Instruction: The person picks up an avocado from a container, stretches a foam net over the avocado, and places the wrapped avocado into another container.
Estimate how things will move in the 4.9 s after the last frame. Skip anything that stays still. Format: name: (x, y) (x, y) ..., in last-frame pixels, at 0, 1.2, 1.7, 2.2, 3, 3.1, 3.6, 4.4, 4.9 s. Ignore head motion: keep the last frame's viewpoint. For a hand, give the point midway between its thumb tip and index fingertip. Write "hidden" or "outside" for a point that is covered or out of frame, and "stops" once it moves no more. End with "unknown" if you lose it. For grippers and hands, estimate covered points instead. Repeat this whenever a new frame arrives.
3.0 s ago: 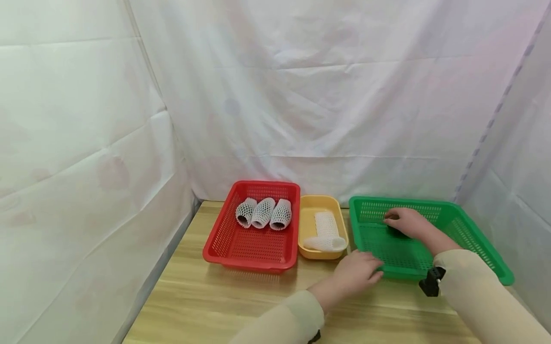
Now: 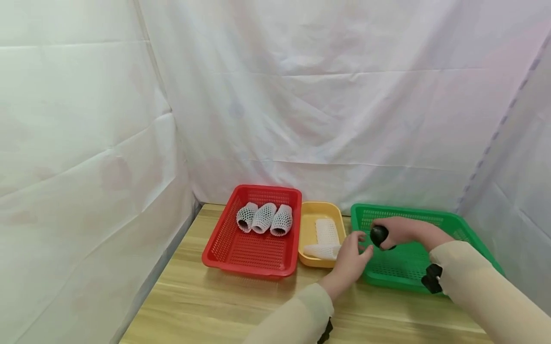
dark green avocado: (381, 236) (338, 246) (336, 270) (332, 279) (324, 276) stops
left hand: (374, 242) (330, 242) (330, 270) (325, 280) (315, 276) stops
right hand: (377, 243) (345, 248) (343, 274) (336, 284) (339, 278) (340, 278) (341, 278) stops

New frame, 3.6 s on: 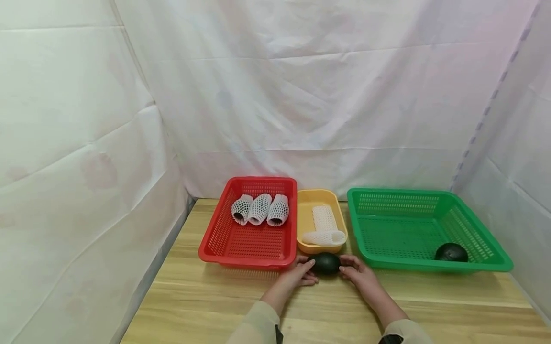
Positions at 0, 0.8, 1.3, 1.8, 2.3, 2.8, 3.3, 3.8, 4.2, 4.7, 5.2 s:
white foam net sleeve: (324, 237) (324, 237) (324, 237) (324, 237) (324, 237) (325, 238) (327, 238) (325, 246) (322, 249) (323, 249) (314, 248)
left hand: (313, 263) (313, 263) (312, 264) (313, 267) (324, 268) (316, 253) (316, 246) (318, 248) (322, 250) (322, 248) (309, 246)
right hand: (341, 264) (343, 263) (345, 262) (342, 270) (337, 257) (331, 254) (338, 247) stops

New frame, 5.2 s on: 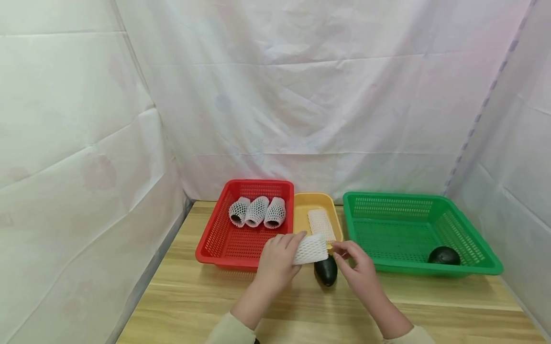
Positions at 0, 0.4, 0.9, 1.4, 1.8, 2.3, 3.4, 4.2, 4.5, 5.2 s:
dark green avocado: (325, 270) (325, 269) (326, 270) (321, 270) (316, 276) (318, 275) (341, 244) (329, 246) (322, 250) (314, 254)
white foam net sleeve: (309, 249) (301, 249) (298, 251) (297, 252) (297, 252) (296, 249) (297, 250) (304, 252) stops
left hand: (304, 247) (295, 247) (293, 250) (292, 252) (292, 252) (290, 250) (291, 252) (299, 254) (302, 254) (304, 255)
right hand: (333, 252) (324, 268) (326, 267) (324, 271) (316, 279) (316, 279) (346, 244) (332, 248) (327, 253) (325, 254)

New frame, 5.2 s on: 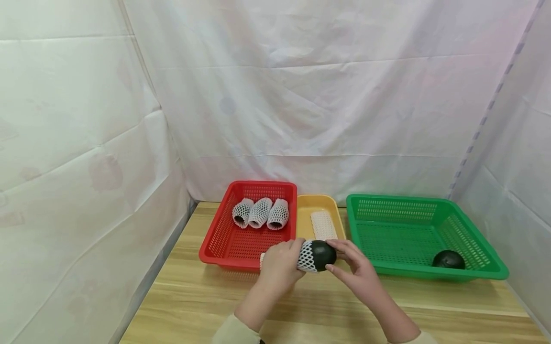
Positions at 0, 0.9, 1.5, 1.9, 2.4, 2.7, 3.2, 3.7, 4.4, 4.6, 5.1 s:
white foam net sleeve: (305, 256) (308, 259) (308, 258) (309, 260) (309, 262) (309, 262) (309, 265) (310, 259) (312, 247) stops
left hand: (307, 257) (314, 257) (316, 257) (318, 258) (319, 257) (320, 258) (321, 259) (323, 255) (304, 249) (304, 252) (296, 244)
right hand: (328, 256) (320, 259) (327, 257) (324, 258) (319, 259) (317, 262) (316, 263) (312, 257) (328, 247) stops

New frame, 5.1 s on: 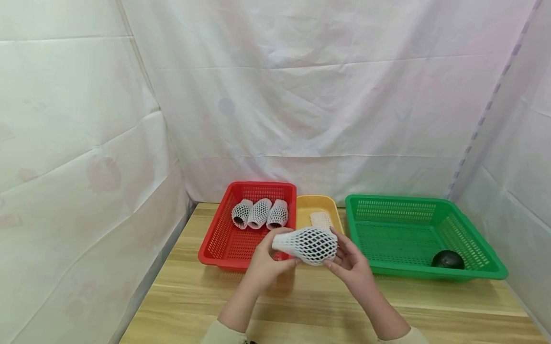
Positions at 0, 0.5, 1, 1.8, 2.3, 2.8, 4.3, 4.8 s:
dark green avocado: (314, 246) (314, 243) (318, 240) (318, 238) (293, 242) (260, 230) (274, 244) (274, 246)
white foam net sleeve: (308, 245) (313, 238) (318, 236) (319, 235) (292, 238) (260, 226) (274, 240) (274, 242)
left hand: (296, 244) (303, 241) (308, 243) (296, 234) (292, 241) (256, 232) (271, 248) (272, 247)
right hand: (327, 248) (317, 252) (319, 250) (327, 247) (310, 251) (273, 269) (269, 272) (269, 272)

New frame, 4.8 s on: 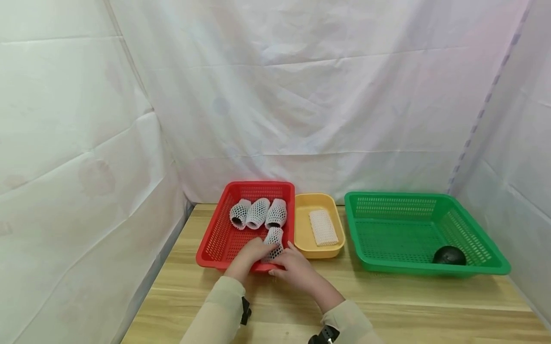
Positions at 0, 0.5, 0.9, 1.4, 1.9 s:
left hand: (271, 247) (267, 241) (267, 240) (265, 236) (269, 234)
right hand: (268, 273) (269, 274) (269, 273) (269, 271) (308, 247)

